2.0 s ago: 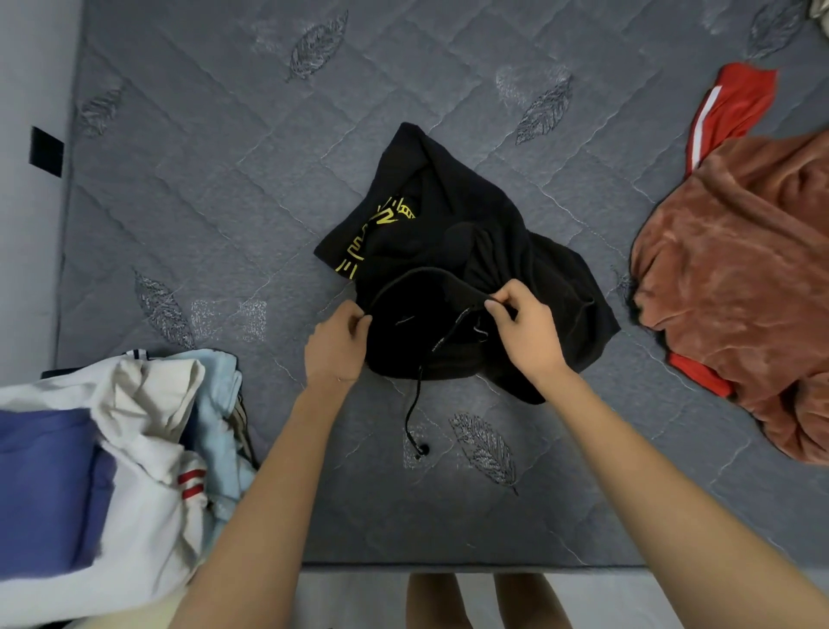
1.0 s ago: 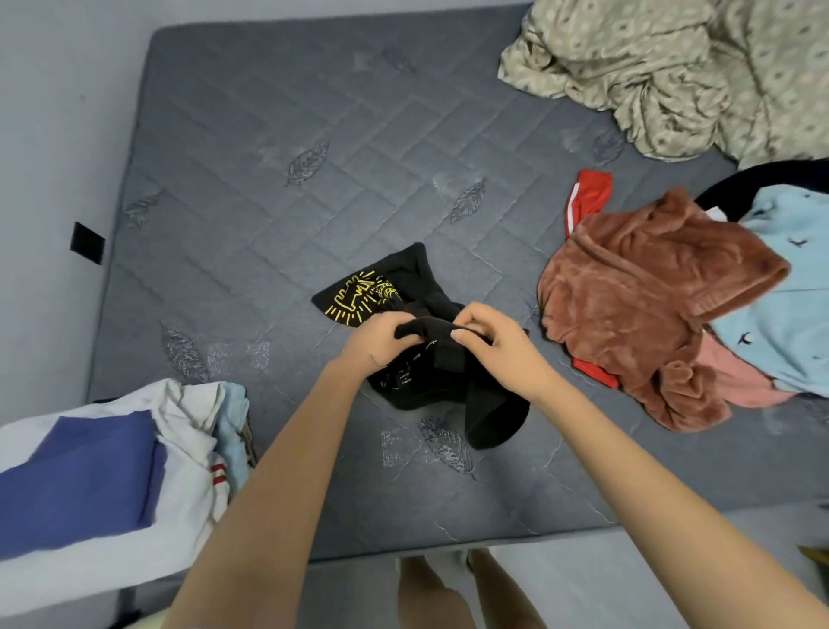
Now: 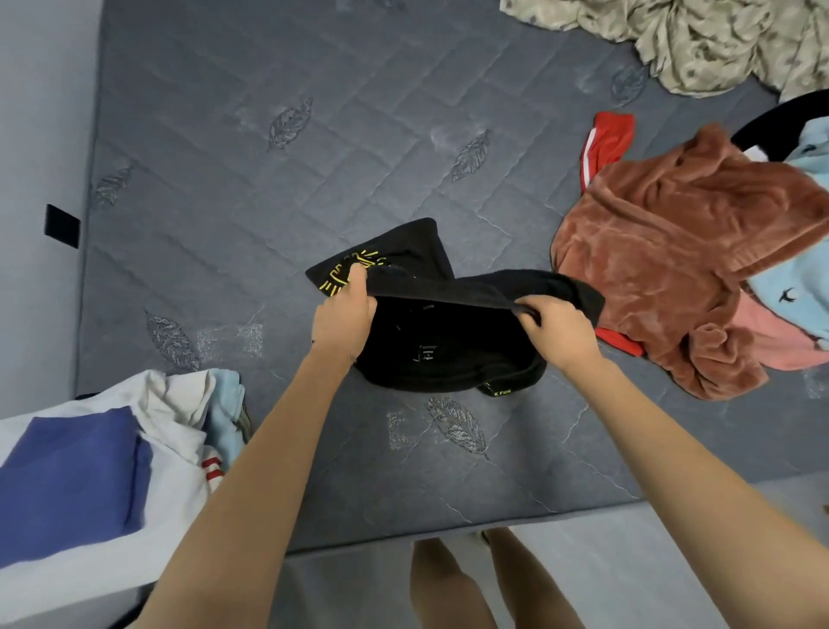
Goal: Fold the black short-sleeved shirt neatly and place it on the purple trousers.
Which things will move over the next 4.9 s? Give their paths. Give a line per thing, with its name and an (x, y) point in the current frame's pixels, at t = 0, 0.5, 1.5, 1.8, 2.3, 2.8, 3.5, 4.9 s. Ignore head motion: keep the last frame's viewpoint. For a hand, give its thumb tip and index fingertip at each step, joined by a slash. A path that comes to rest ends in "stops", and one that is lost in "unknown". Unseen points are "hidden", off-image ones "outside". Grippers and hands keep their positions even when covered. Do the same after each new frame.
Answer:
black garment with yellow print: (447, 318) (449, 315) (437, 290) (425, 246) (485, 142) (487, 178) (483, 250) (440, 255)
left hand: (361, 292)/(354, 272) (363, 335)/(366, 316) (275, 275)/(291, 243) (164, 184)/(198, 154) outside outside/(21, 8) (141, 95)/(178, 101) (417, 106)/(390, 86)
right hand: (520, 311)/(513, 302) (550, 324)/(551, 316) (507, 295)/(513, 271) (575, 192)/(588, 188) outside outside (818, 26)/(801, 16) outside/(465, 67)

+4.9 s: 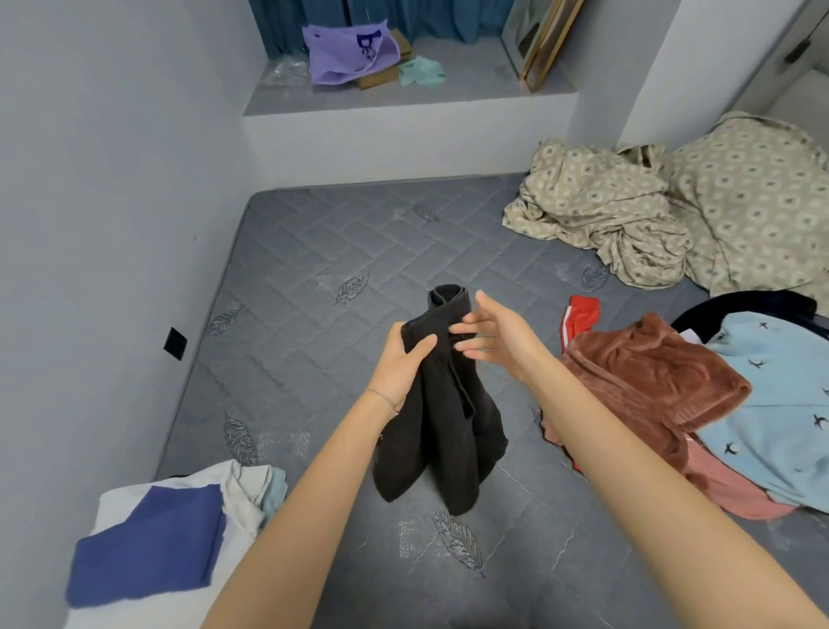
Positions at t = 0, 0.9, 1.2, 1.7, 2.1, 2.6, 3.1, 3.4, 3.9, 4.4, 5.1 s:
black garment with yellow print: (443, 402) (465, 428) (448, 437) (473, 470) (460, 471) (424, 470) (399, 491) (400, 491) (401, 491) (403, 493) (407, 472)
left hand: (436, 336)/(426, 326) (415, 377)/(417, 348) (425, 392)/(425, 385) (435, 428)/(434, 415) (471, 510)/(473, 478) (416, 445)/(431, 449) (369, 499)/(357, 496) (377, 494)/(364, 467) (384, 501)/(366, 475) (357, 486)/(343, 488) (370, 460)/(362, 452)
right hand: (473, 294)/(458, 321) (468, 376)/(446, 363) (496, 403)/(469, 386) (553, 453)/(552, 446) (552, 456)/(551, 451) (457, 442)/(458, 440) (416, 500)/(417, 471) (416, 504)/(422, 472) (418, 497)/(427, 467) (438, 477)/(444, 476) (440, 447)/(445, 437)

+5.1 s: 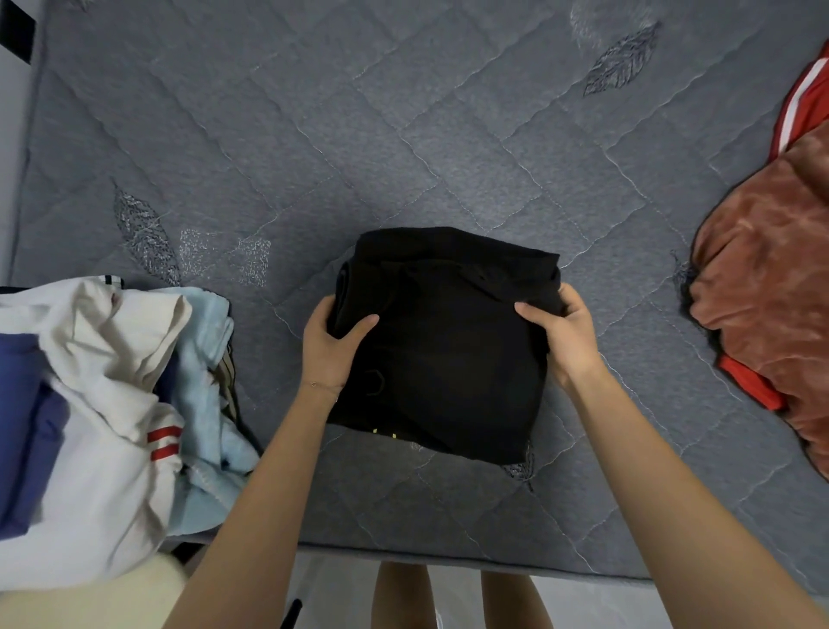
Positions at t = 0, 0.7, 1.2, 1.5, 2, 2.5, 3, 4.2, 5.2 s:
black garment with yellow print: (444, 344) (454, 322) (435, 357) (445, 371) (436, 381) (439, 382) (426, 391) (426, 441) outside
left hand: (376, 313)/(362, 297) (459, 375)/(460, 325) (395, 286)/(360, 304) (458, 296)/(354, 290) (387, 375)/(333, 352) (433, 354)/(424, 324) (395, 348)/(387, 329) (308, 439)/(245, 408) outside
right hand: (512, 310)/(526, 293) (539, 285)/(537, 271) (505, 411)/(484, 395) (511, 437)/(478, 431) (494, 452)/(478, 424) (488, 399)/(485, 388) (482, 385)/(515, 354) (536, 436)/(547, 416) outside

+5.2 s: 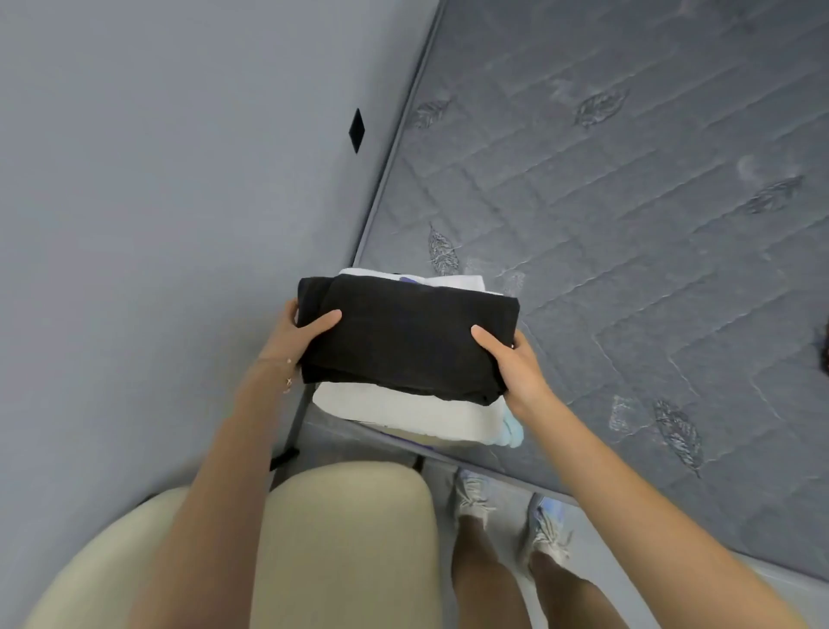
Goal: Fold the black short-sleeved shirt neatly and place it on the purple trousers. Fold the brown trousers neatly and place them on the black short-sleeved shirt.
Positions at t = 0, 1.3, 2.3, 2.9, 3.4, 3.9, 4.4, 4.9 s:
black garment with yellow print: (407, 337) (413, 357) (464, 350) stops
brown fleece trousers: (825, 350) (825, 350) (825, 350) (825, 350) (825, 350) (825, 350) (825, 350) outside
left hand: (341, 313)/(321, 300) (344, 349)/(331, 327) (498, 306)/(486, 264) outside outside outside outside outside
right hand: (471, 329)/(480, 322) (473, 367)/(489, 362) (604, 357)/(642, 327) outside outside outside outside outside

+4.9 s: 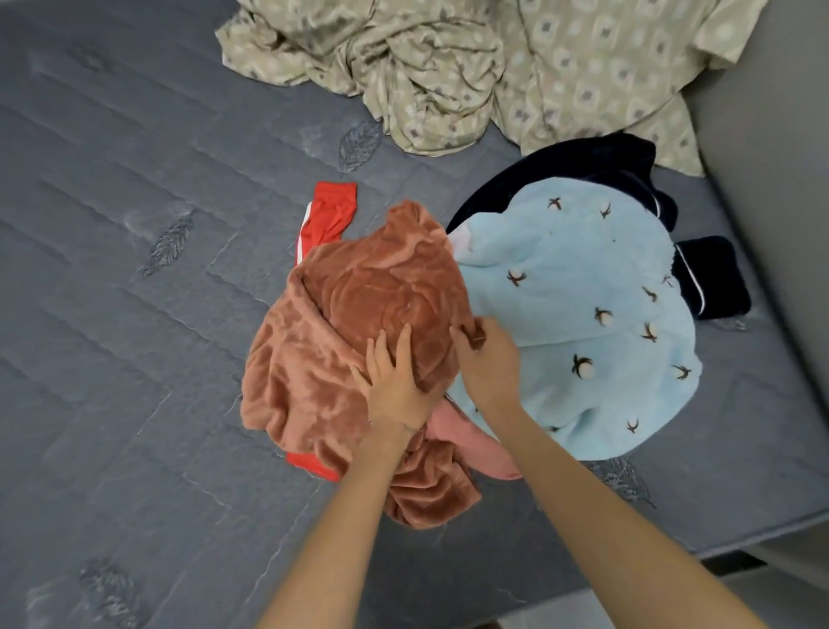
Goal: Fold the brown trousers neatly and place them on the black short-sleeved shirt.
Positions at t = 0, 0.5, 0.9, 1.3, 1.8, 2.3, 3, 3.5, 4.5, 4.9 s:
brown fleece trousers: (369, 337) (338, 370) (164, 511) outside outside hidden hidden hidden hidden hidden
left hand: (447, 375)/(403, 324) (298, 413)/(318, 406) outside unknown
right hand: (455, 327)/(463, 337) (289, 382)/(325, 380) unknown

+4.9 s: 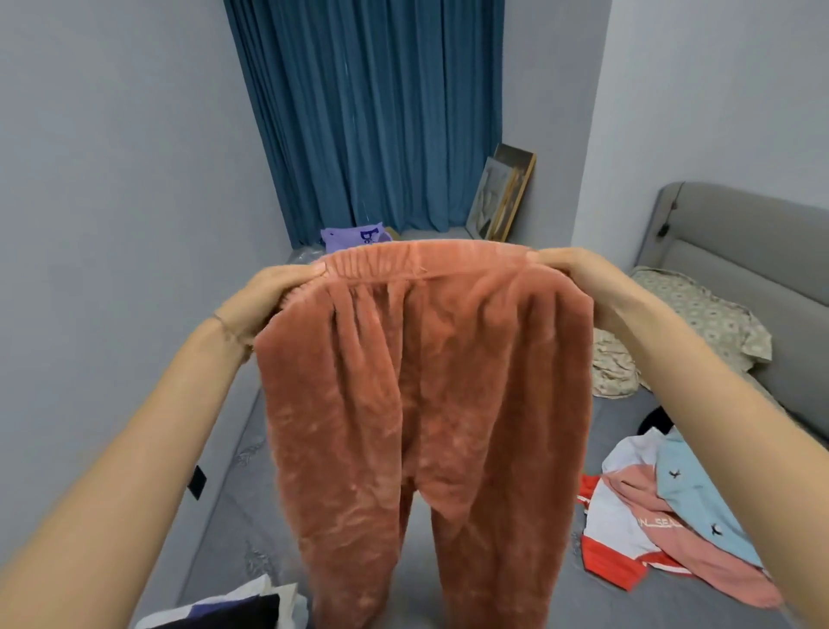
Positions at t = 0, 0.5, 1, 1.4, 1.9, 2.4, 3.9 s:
brown fleece trousers: (421, 421) (434, 439) (452, 444) (456, 422) (460, 420) (453, 427) (542, 571)
left hand: (330, 270)/(343, 283) (416, 312)/(422, 311) (454, 346)/(474, 325) (432, 314)/(441, 317) (454, 303)/(458, 296) (407, 404)/(410, 397) (470, 563)/(467, 559)
right hand: (520, 265)/(516, 271) (442, 297)/(436, 297) (463, 306)/(465, 324) (481, 294)/(454, 267) (463, 309)/(457, 294) (483, 277)/(473, 277) (599, 517)/(599, 491)

